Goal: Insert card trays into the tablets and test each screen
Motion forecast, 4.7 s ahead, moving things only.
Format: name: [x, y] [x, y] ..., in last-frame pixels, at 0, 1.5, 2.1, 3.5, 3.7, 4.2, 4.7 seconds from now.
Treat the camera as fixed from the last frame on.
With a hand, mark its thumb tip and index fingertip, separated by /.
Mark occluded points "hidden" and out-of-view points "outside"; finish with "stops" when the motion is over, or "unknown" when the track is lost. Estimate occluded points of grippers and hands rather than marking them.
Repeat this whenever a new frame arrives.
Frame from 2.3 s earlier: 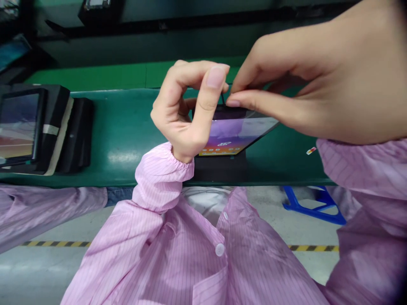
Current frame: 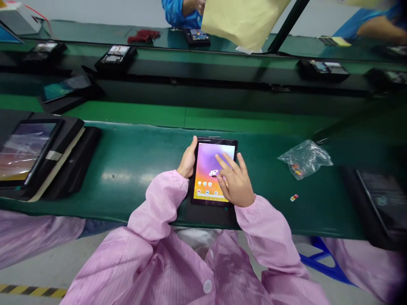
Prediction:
black tablet: [214, 171] [213, 181] [217, 155] [289, 105] stops
black foam pad: [210, 213] [210, 213] [225, 158] [345, 122] stops
small orange card tray: hidden [246, 222] [242, 174] hidden hidden hidden hidden
black tablet on a foam pad: [67, 88] [67, 88] [67, 88] [67, 88] [100, 81] [121, 87] [117, 154]
left hand: [196, 135]/[211, 143] [204, 149]/[202, 145] [222, 187]/[202, 153] [142, 87]/[133, 86] [91, 95]/[85, 100] [108, 95]/[106, 104] [105, 177]/[91, 182]
right hand: [218, 176]/[215, 176] [251, 227]/[249, 225] [247, 174]/[243, 177] unknown

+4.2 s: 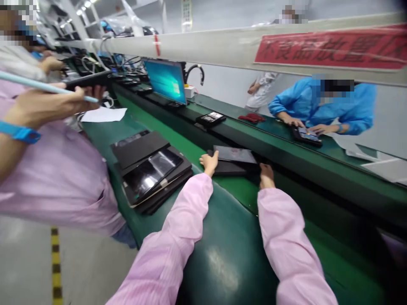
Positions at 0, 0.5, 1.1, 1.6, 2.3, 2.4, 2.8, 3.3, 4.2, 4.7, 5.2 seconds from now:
small orange card tray: hidden hidden hidden [260, 196] outside outside outside hidden hidden hidden hidden
black tablet on a foam pad: [234, 158] [200, 211] [182, 206] stops
black tablet: [151, 173] [151, 173] [154, 173] [198, 222] outside outside outside outside hidden hidden hidden
black foam pad: [158, 181] [158, 181] [158, 181] [194, 230] outside outside outside stops
left hand: [216, 153]/[207, 155] [179, 226]/[166, 218] [117, 178]/[120, 175] [165, 239]/[156, 218] outside outside outside/[279, 299] [291, 301]/[288, 286] outside unknown
right hand: [259, 160]/[260, 161] [236, 199]/[236, 197] [191, 155]/[193, 154] [264, 201]/[259, 200] outside outside outside outside outside unknown

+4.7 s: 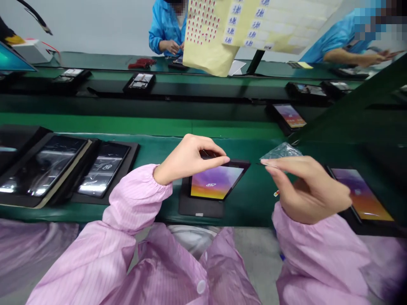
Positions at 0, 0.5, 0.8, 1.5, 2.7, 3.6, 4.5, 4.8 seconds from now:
small orange card tray: [261, 163] [219, 159] [213, 160] [210, 163] [203, 134] stops
black tablet: [215, 180] [210, 181] [206, 182] [207, 182] [209, 167] stops
left hand: [230, 160]/[227, 161] [208, 153]/[210, 152] [201, 154]/[204, 156] [198, 154]/[200, 157] [187, 134]/[207, 144] stops
right hand: [267, 169]/[266, 168] [227, 158]/[223, 161] [219, 159]/[217, 164] [213, 165]/[217, 171] [197, 171]/[203, 152] [194, 210]/[201, 189] [189, 199]/[199, 177] [190, 208]/[198, 186]

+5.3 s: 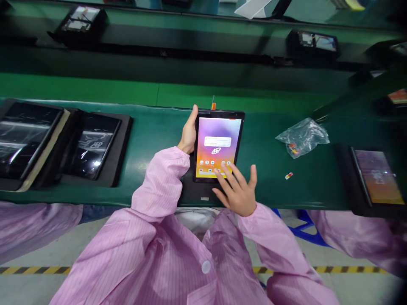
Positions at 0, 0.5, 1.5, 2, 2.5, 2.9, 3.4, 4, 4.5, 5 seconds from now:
small orange card tray: [214, 106] [214, 105] [212, 106] [212, 106] [212, 106] [212, 106] [195, 99] [157, 117] [181, 108] [197, 98]
black tablet: [218, 147] [218, 146] [217, 147] [217, 147] [217, 147] [217, 148] [212, 141] [198, 140] [199, 145] [204, 141]
left hand: [196, 105]/[212, 107] [196, 104]/[216, 108] [193, 105]/[214, 107] [193, 105]/[214, 109] [192, 108]/[200, 101] [183, 113]/[188, 104] [176, 105]/[199, 104] [148, 131]/[163, 115] [162, 112]/[190, 111] [176, 98]/[194, 100]
right hand: [212, 188]/[212, 171] [225, 177]/[216, 160] [197, 187]/[207, 162] [211, 176]/[200, 157] [229, 174]/[219, 157] [227, 175]/[219, 156] [250, 168]/[249, 146] [211, 160]/[218, 139] [206, 159]/[210, 138] [215, 164]/[224, 144]

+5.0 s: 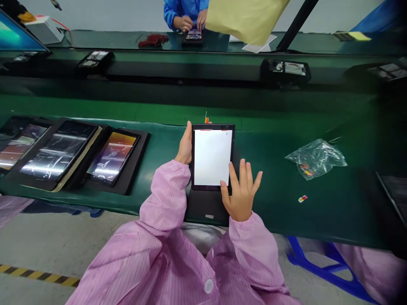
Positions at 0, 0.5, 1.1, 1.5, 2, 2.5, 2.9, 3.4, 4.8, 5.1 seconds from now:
right hand: [221, 180]/[231, 162] [183, 183]/[199, 160] [207, 179]/[217, 157] [196, 164]/[205, 140] [192, 192]/[203, 168] [194, 200]/[202, 178] [195, 200]/[202, 179] [213, 203]/[210, 186] [217, 200]/[212, 187] [214, 186]/[214, 170]

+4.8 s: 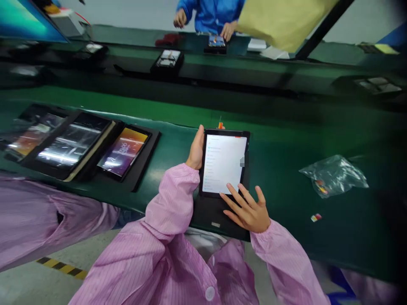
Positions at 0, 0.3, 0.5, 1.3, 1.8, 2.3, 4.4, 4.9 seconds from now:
left hand: [203, 124]/[227, 130] [203, 127]/[220, 134] [203, 127]/[216, 136] [204, 128]/[224, 134] [204, 127]/[224, 129] [204, 127]/[225, 130] unknown
right hand: [225, 209]/[222, 195] [225, 194]/[228, 179] [218, 190]/[225, 170] [209, 170]/[220, 148] [203, 185]/[214, 163] [203, 197]/[213, 176] [202, 181]/[214, 159] [202, 205]/[211, 184]

